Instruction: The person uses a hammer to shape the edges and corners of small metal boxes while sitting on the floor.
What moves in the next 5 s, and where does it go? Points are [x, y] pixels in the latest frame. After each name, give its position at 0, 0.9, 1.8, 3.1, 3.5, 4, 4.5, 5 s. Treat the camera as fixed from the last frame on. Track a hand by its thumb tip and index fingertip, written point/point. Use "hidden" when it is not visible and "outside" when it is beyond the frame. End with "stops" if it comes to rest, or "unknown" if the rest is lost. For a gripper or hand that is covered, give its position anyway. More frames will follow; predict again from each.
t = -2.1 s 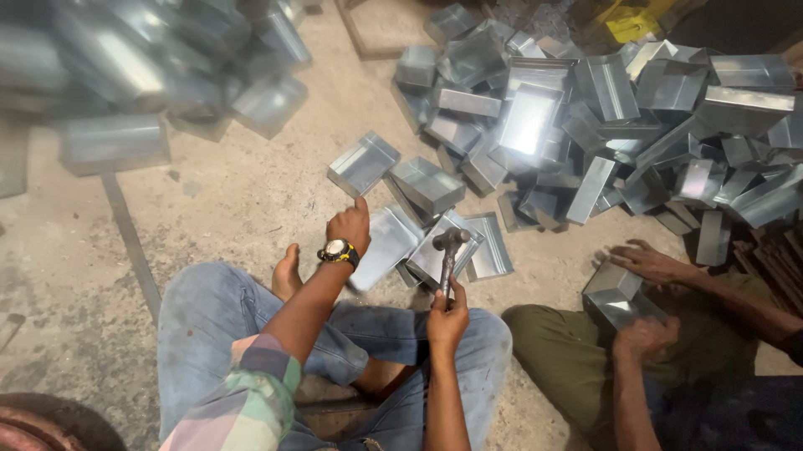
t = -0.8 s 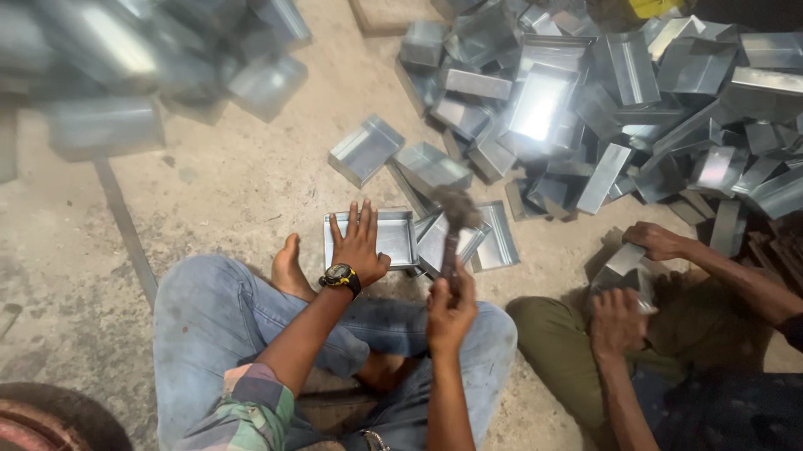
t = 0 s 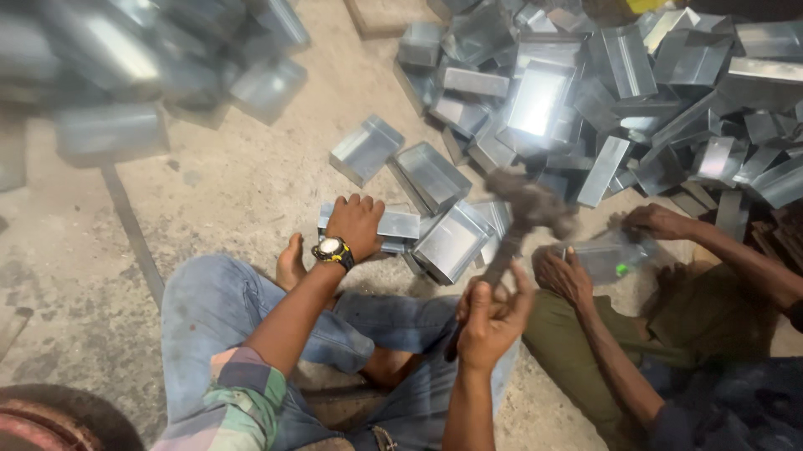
ball-peen hammer: [512, 241] [437, 245] [422, 237] [438, 229] [488, 234] [415, 227] [422, 235] [431, 242]
small sheet-metal box: [370, 227] [370, 226] [377, 218] [367, 215] [354, 220] [355, 222] [360, 225] [362, 228]
left hand: [375, 234]/[376, 214] [372, 223]/[376, 212] [344, 232]/[337, 217] [353, 217]/[353, 184] [346, 222]/[349, 205] [353, 219]/[356, 207] [357, 222]/[360, 209] [364, 236]/[362, 211]
right hand: [480, 283]/[508, 264] [437, 281]/[447, 261] [401, 272]/[415, 250] [434, 272]/[449, 244] [467, 282]/[494, 249] [424, 259]/[436, 233] [421, 273]/[432, 243] [429, 283]/[440, 259]

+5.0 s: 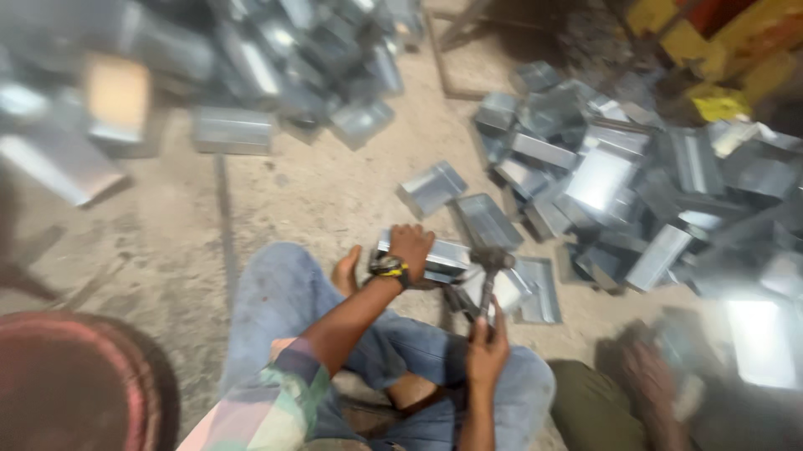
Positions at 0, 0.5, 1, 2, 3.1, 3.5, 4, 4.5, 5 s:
ball-peen hammer: [488, 282] hidden hidden [477, 303] [492, 310] [507, 299] [489, 293] [488, 289] [506, 276]
small sheet-metal box: [424, 257] [347, 127] hidden hidden hidden hidden hidden hidden hidden
small sheet-metal box: [432, 189] [432, 189] [432, 189] [432, 189] [433, 248] [430, 259] [431, 252] [431, 248] [422, 275]
left hand: [424, 264]/[428, 242] [305, 122]/[311, 126] [326, 177]/[327, 179] [407, 234]/[397, 238] [407, 277]/[414, 273] [444, 263]/[431, 231] [436, 255]/[432, 218] [432, 259]/[432, 218] [421, 287]/[423, 240]

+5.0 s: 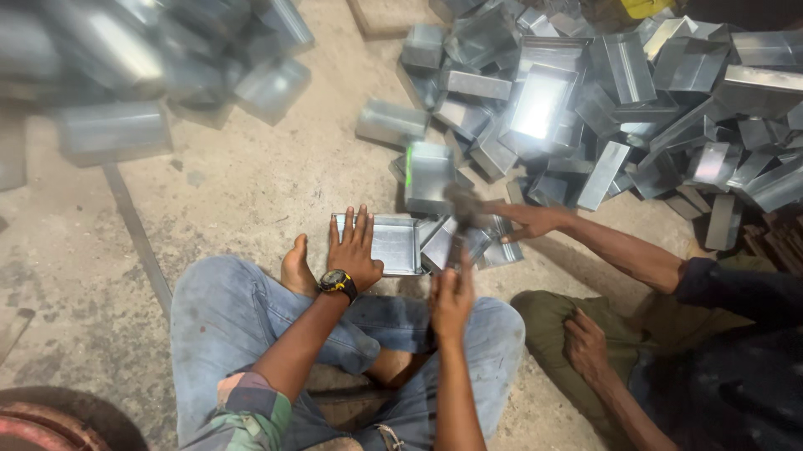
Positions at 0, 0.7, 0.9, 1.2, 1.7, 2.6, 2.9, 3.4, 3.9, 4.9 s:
ball-peen hammer: [458, 236] [447, 249] [456, 254] [470, 266] [483, 264] [478, 260] [585, 291] [471, 244] [485, 262] [418, 236]
small sheet-metal box: [375, 246] [383, 242] [376, 224] [379, 222] [376, 244] [375, 240] [372, 234] [372, 236] [372, 233] [398, 223]
left hand: [375, 261]/[367, 212] [376, 254]/[370, 221] [385, 242]/[369, 192] [385, 239]/[371, 189] [381, 263]/[368, 211] [368, 243]/[372, 225] [372, 246]/[372, 226] [373, 245]/[373, 226] [373, 242]/[371, 226] [366, 244]/[359, 224]
right hand: [445, 270]/[460, 248] [443, 275]/[449, 260] [451, 289]/[459, 268] [454, 298]/[469, 275] [460, 300]/[478, 273] [467, 291]/[477, 268] [540, 331]/[565, 295] [465, 285]/[469, 263] [470, 302]/[471, 278] [418, 287]/[426, 255]

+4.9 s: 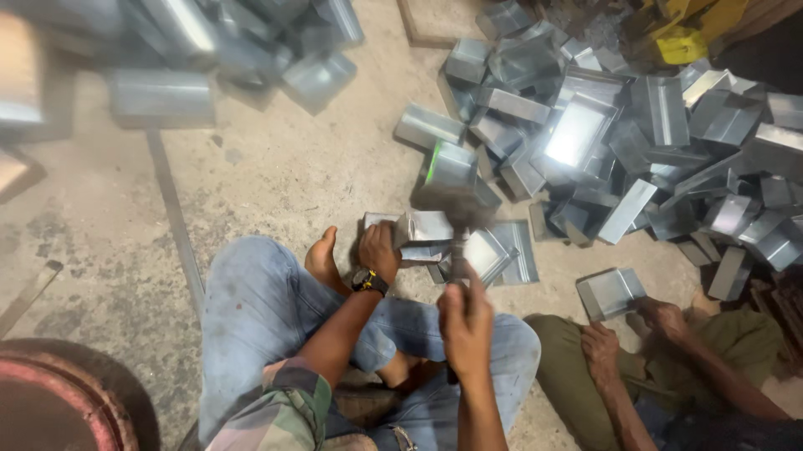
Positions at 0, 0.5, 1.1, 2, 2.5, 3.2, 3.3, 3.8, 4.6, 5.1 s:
ball-peen hammer: [458, 244] [426, 253] [485, 266] [492, 279] [547, 275] [456, 252] [413, 255] [407, 262] [519, 263] [512, 296]
left hand: [393, 248]/[390, 227] [394, 245]/[390, 225] [396, 237]/[398, 222] [378, 250]/[372, 230] [381, 248]/[376, 233] [382, 249]/[376, 228] [381, 249]/[376, 229] [379, 243]/[376, 230] [410, 231]/[411, 223] [384, 236]/[383, 216]
right hand: [453, 292]/[461, 264] [432, 290]/[447, 257] [473, 312]/[493, 283] [472, 313]/[479, 295] [493, 317]/[541, 287] [444, 285]/[462, 256] [425, 285]/[435, 257] [422, 294]/[432, 268] [487, 307]/[514, 280] [495, 329]/[516, 308]

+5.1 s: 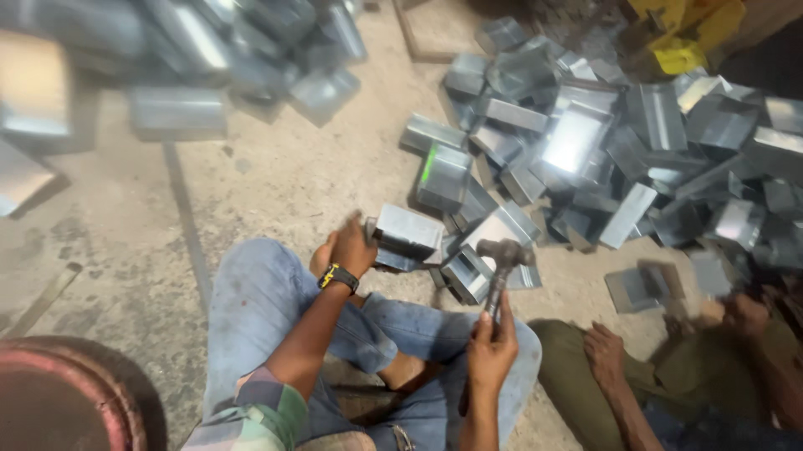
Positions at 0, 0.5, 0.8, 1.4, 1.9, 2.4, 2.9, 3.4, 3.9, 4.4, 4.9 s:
ball-peen hammer: [498, 282] [564, 293] [460, 255] [464, 266] [474, 273] [475, 275] [483, 296] [482, 293] [478, 297] [474, 292] [473, 290]
small sheet-metal box: [408, 234] [393, 243] [393, 248] [402, 246] [399, 246] [398, 247] [385, 277] hidden hidden hidden hidden
sheet-metal box with green mark: [444, 177] [444, 177] [444, 177] [444, 177] [444, 177] [444, 177] [444, 177] [444, 177] [444, 177] [385, 200] [397, 248]
left hand: [371, 232]/[369, 212] [383, 237]/[386, 231] [383, 239]/[386, 234] [384, 242]/[388, 233] [385, 246]/[387, 232] [395, 241]/[400, 224] [389, 268]/[378, 261] outside [408, 217]/[409, 188] [406, 224]/[406, 223] [415, 245]/[402, 214]
right hand: [483, 316]/[503, 293] [520, 323]/[558, 304] [463, 282]/[480, 256] [460, 300]/[473, 280] [465, 311]/[477, 290] [461, 312]/[475, 292] [472, 316]/[487, 300] [471, 313]/[485, 297] [465, 313]/[479, 298] [463, 311]/[477, 297] [458, 311]/[476, 294]

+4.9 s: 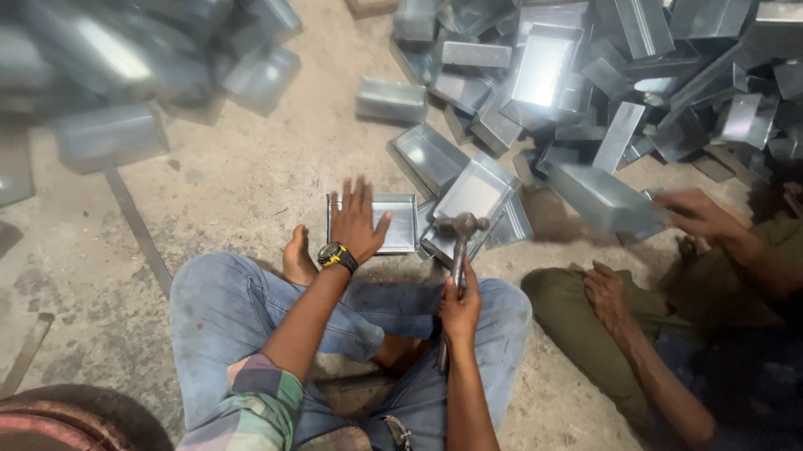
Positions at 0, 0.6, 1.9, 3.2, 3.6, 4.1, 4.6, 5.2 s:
ball-peen hammer: [459, 253] [456, 229] [456, 228] [450, 223] [431, 227] [421, 230] [470, 221] [436, 241]
sheet-metal box with green mark: [373, 223] [374, 204] [371, 222] [363, 209] [361, 215] [362, 224] stops
left hand: [391, 216]/[371, 187] [380, 205]/[363, 167] [361, 231]/[363, 213] [387, 214]/[368, 170] [390, 227]/[370, 180] [382, 228]/[375, 189] [365, 220]/[369, 203] [373, 223]/[368, 205]
right hand: [447, 278]/[464, 256] [444, 272]/[460, 246] [451, 260]/[465, 239] [437, 263]/[452, 239] [428, 261]/[440, 238] [420, 256]/[428, 233] [461, 270]/[486, 239] [437, 273]/[449, 242]

